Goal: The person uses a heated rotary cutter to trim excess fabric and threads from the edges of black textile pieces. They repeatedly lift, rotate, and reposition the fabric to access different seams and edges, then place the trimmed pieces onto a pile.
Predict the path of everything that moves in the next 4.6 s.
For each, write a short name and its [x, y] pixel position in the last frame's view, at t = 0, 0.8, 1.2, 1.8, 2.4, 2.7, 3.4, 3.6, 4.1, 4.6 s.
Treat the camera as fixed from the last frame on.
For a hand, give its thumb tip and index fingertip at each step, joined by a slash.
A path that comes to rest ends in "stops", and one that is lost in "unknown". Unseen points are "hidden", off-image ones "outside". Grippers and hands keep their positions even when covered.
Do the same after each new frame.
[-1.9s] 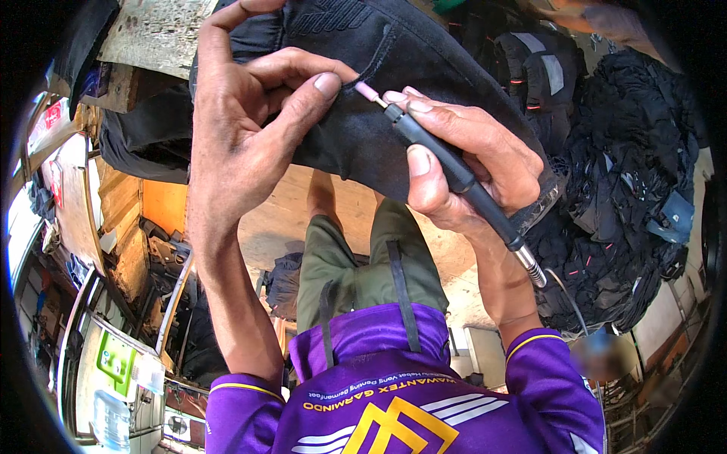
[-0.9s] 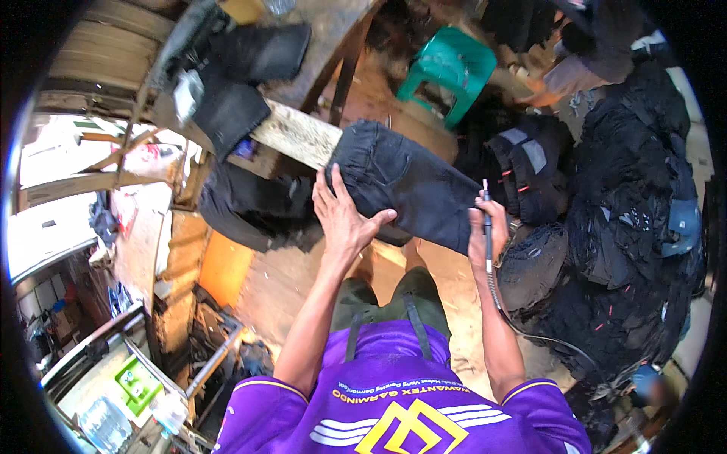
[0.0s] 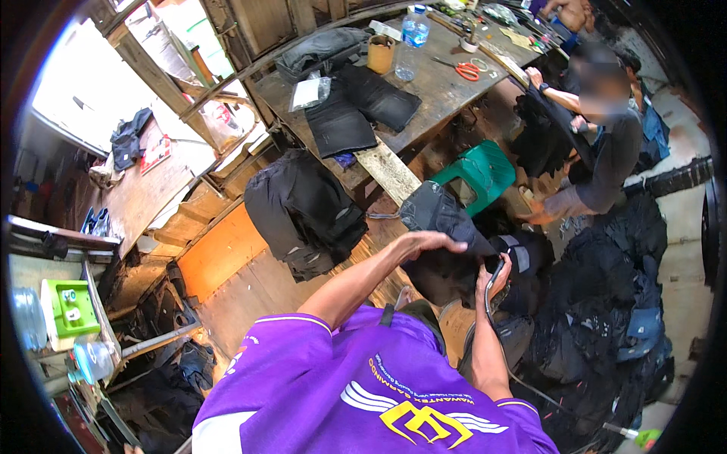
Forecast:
black denim shorts: [452, 250] [431, 219] [436, 223] stops
black rotary tool with pink tip: [495, 276] [472, 238] [478, 255] [469, 248] [469, 252] [471, 256] [473, 250] [474, 252] [472, 243] [474, 248]
left hand: [464, 248]/[452, 252] [403, 192]/[400, 172] [446, 242]/[452, 219] [445, 238]/[446, 211] [448, 238]/[448, 210] [446, 240]/[447, 211] stops
right hand: [483, 261]/[503, 254] [456, 224]/[475, 215] [465, 246]/[465, 237] [456, 238]/[458, 230] [457, 246]/[459, 236] [459, 250]/[461, 240] [461, 243]/[461, 233] [462, 246]/[463, 236] [459, 234]/[459, 223] [462, 242]/[463, 230]

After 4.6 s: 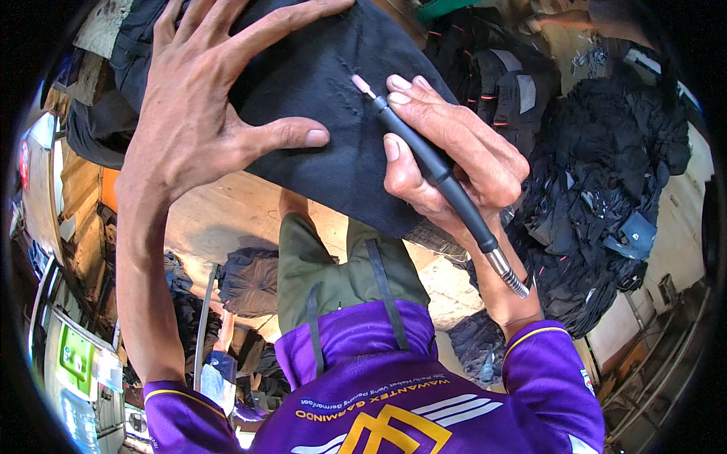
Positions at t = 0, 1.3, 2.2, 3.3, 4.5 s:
black denim shorts: [304, 85] [266, 92] [292, 125] [294, 128] [298, 111]
black rotary tool with pink tip: [438, 170] [502, 137] [428, 263] [440, 257] [435, 257]
left hand: [327, 128]/[325, 11] [344, 197]/[320, 152] [342, 201]/[324, 174] [345, 203]/[321, 178] [335, 182]/[319, 164]
right hand: [397, 135]/[398, 96] [449, 101]/[464, 89] [402, 239]/[395, 227] [415, 229]/[413, 213] [411, 236]/[405, 219]

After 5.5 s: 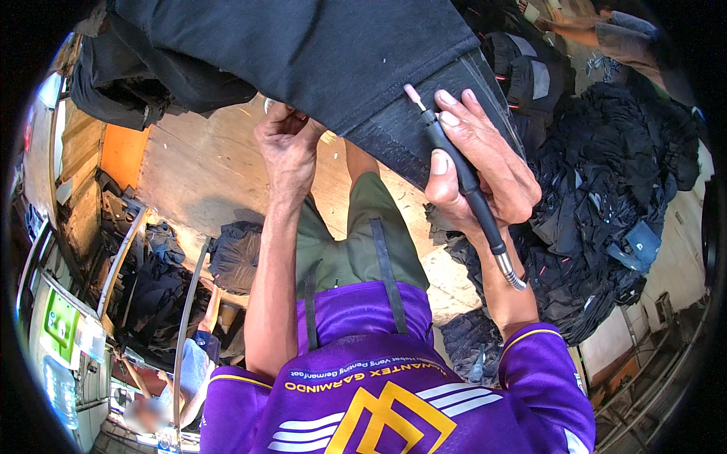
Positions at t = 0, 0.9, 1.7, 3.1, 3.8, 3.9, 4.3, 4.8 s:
black denim shorts: [295, 43] [298, 45] [300, 43] [299, 40] [302, 47] [301, 47] [278, 25] outside
black rotary tool with pink tip: [466, 177] [449, 190] [466, 187] [471, 175] [443, 196] [439, 198] [507, 175] [513, 98]
left hand: [323, 116]/[314, 96] [321, 118]/[313, 96] [323, 117]/[317, 102] [326, 114]/[319, 102] [330, 111]/[316, 84] [330, 112]/[318, 84] [330, 117]/[326, 89] outside
right hand: [439, 145]/[443, 113] [418, 164]/[417, 130] [439, 161]/[442, 130] [446, 146]/[452, 111] [418, 172]/[410, 140] [414, 173]/[405, 142] [501, 138]/[505, 100] [463, 45]/[511, 35]

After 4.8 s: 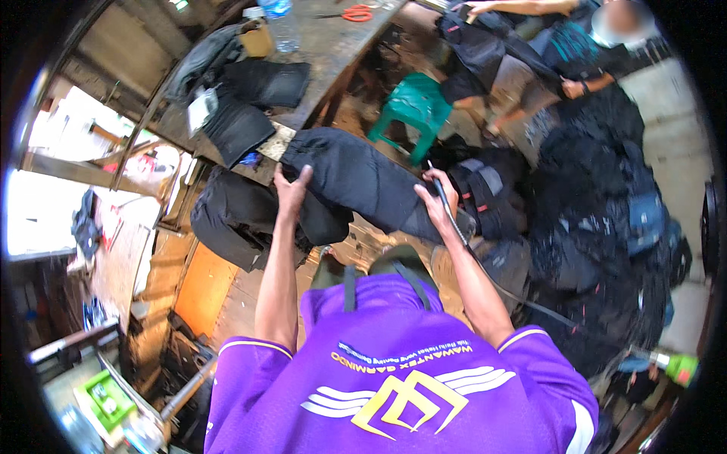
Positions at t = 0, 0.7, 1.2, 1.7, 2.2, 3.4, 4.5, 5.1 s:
black denim shorts: [346, 182] [424, 216] [392, 201] [395, 193] [353, 181] [351, 185] [359, 192] [361, 190]
black rotary tool with pink tip: [442, 195] [512, 227] [451, 209] [431, 218] [395, 202] [385, 209] [398, 210] [404, 217]
left hand: [307, 171]/[280, 165] [376, 215]/[358, 203] [385, 176]/[350, 159] [387, 196]/[381, 196] [323, 158]/[306, 134] [363, 213]/[345, 178] [363, 215]/[341, 179] [368, 210]/[342, 173]
right hand: [418, 188]/[430, 175] [496, 219]/[501, 213] [442, 201]/[444, 191] [407, 212]/[423, 197] [371, 202]/[384, 183] [374, 207]/[365, 196] [388, 209]/[378, 198] [395, 217]/[386, 205]

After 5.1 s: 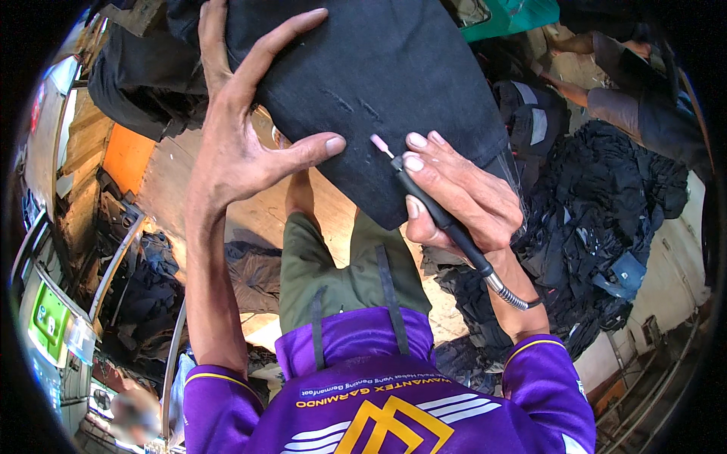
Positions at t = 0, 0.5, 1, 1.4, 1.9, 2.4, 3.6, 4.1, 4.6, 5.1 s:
black denim shorts: [358, 79] [356, 77] [354, 74] [356, 79] [346, 112] [351, 116] [350, 120] [348, 115] [336, 108] [341, 110]
black rotary tool with pink tip: [440, 213] [440, 222] [520, 219] [498, 238] [465, 262] [465, 258] [463, 263] [485, 251] [473, 255] [485, 246]
right hand: [416, 189]/[409, 156] [416, 198]/[411, 167] [503, 196]/[513, 164] [480, 214]/[490, 192] [444, 242]/[445, 224] [445, 240]/[449, 221] [440, 246]/[443, 227] [475, 228]/[480, 202] [455, 234]/[456, 214] [468, 223]/[476, 200]

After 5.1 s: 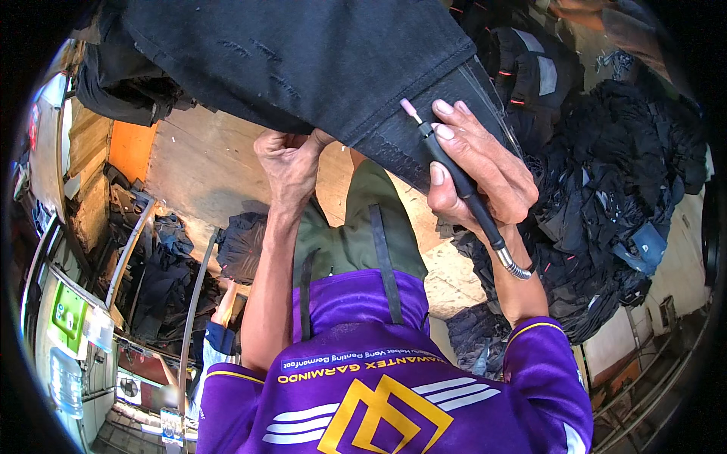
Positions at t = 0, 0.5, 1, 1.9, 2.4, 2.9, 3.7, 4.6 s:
black rotary tool with pink tip: [460, 185] [455, 188] [463, 183] [464, 183] [472, 176] [460, 185] [479, 171] [492, 161]
left hand: [333, 127]/[319, 110] [332, 127]/[321, 112] [332, 128]/[319, 112] [323, 105]/[325, 108] [321, 107]/[322, 109] [325, 112]/[314, 107] [324, 115]/[282, 95] [325, 115]/[300, 95]
right hand: [438, 157]/[440, 125] [427, 166]/[428, 136] [436, 158]/[440, 127] [443, 161]/[442, 127] [452, 154]/[453, 121] [437, 167]/[433, 134] [458, 149]/[461, 115] [473, 137]/[484, 105]

